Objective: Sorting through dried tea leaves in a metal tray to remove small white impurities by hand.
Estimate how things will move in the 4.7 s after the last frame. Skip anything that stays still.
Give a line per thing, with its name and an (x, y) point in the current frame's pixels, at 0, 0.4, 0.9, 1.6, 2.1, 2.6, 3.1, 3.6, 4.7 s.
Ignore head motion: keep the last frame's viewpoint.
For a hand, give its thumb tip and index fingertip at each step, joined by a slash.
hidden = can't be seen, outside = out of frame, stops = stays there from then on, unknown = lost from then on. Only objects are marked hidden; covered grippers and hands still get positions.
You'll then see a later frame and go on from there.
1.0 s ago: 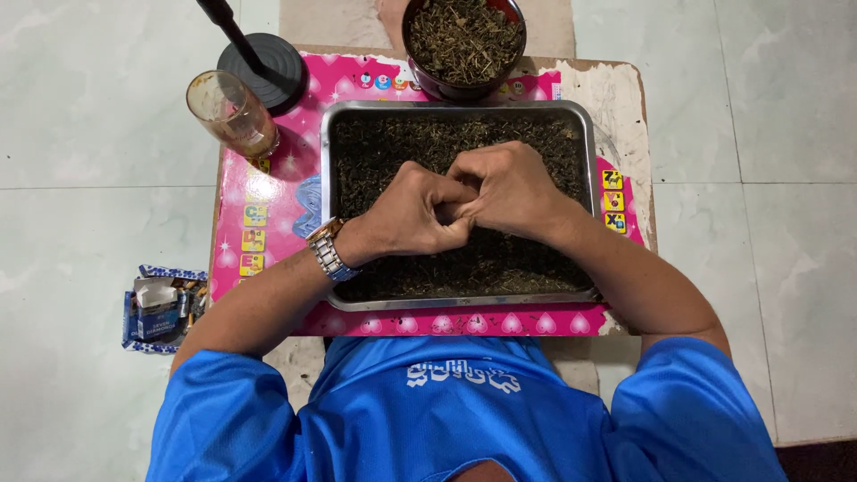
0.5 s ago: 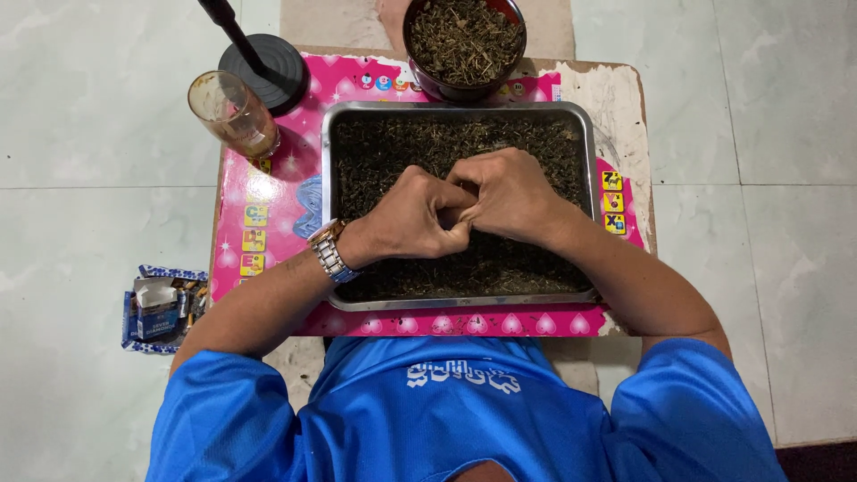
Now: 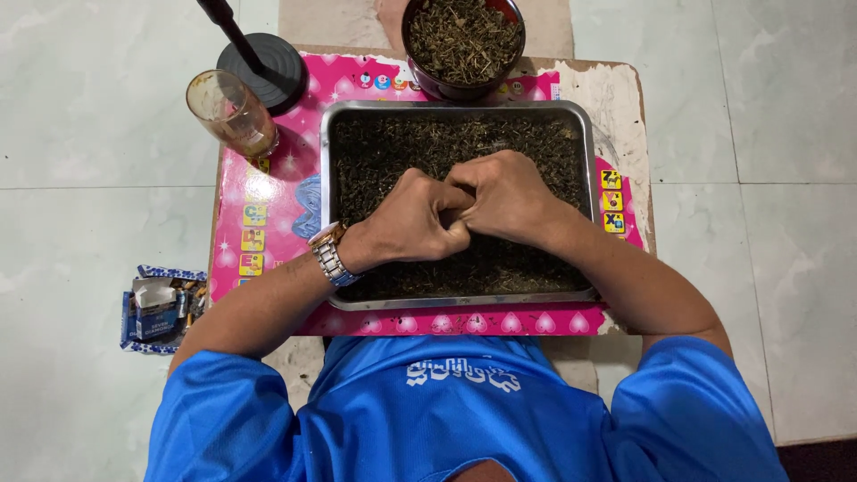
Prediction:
pinch of dried tea leaves: (453, 214) (455, 210) (454, 210) (476, 187) (477, 170) (486, 159) (467, 151) hidden hidden
left hand: (460, 221)/(460, 229) (472, 224)/(473, 220) (468, 220)/(482, 213) (477, 209)/(481, 204) (480, 188)/(488, 194) (483, 183)/(476, 184) (456, 172)/(445, 170) (483, 186)/(474, 187) (501, 194)/(490, 209)
right hand: (442, 222)/(462, 201) (441, 218)/(459, 195) (435, 217)/(449, 191) (450, 204)/(447, 181) (463, 172)/(454, 162) (467, 163)/(459, 155) (463, 152)/(470, 140) (461, 146)/(470, 128) (466, 131)/(462, 107)

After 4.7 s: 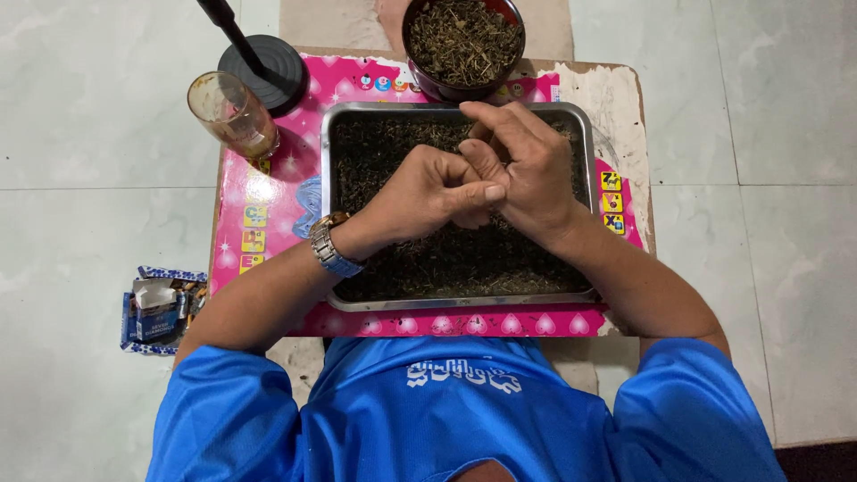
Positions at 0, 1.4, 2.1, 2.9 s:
left hand: (499, 195)/(489, 210) (454, 207)/(463, 206) (444, 208)/(442, 199) (438, 158)/(444, 154)
right hand: (465, 132)/(461, 108) (469, 153)/(464, 151) (464, 193)/(466, 187) (468, 191)/(467, 182)

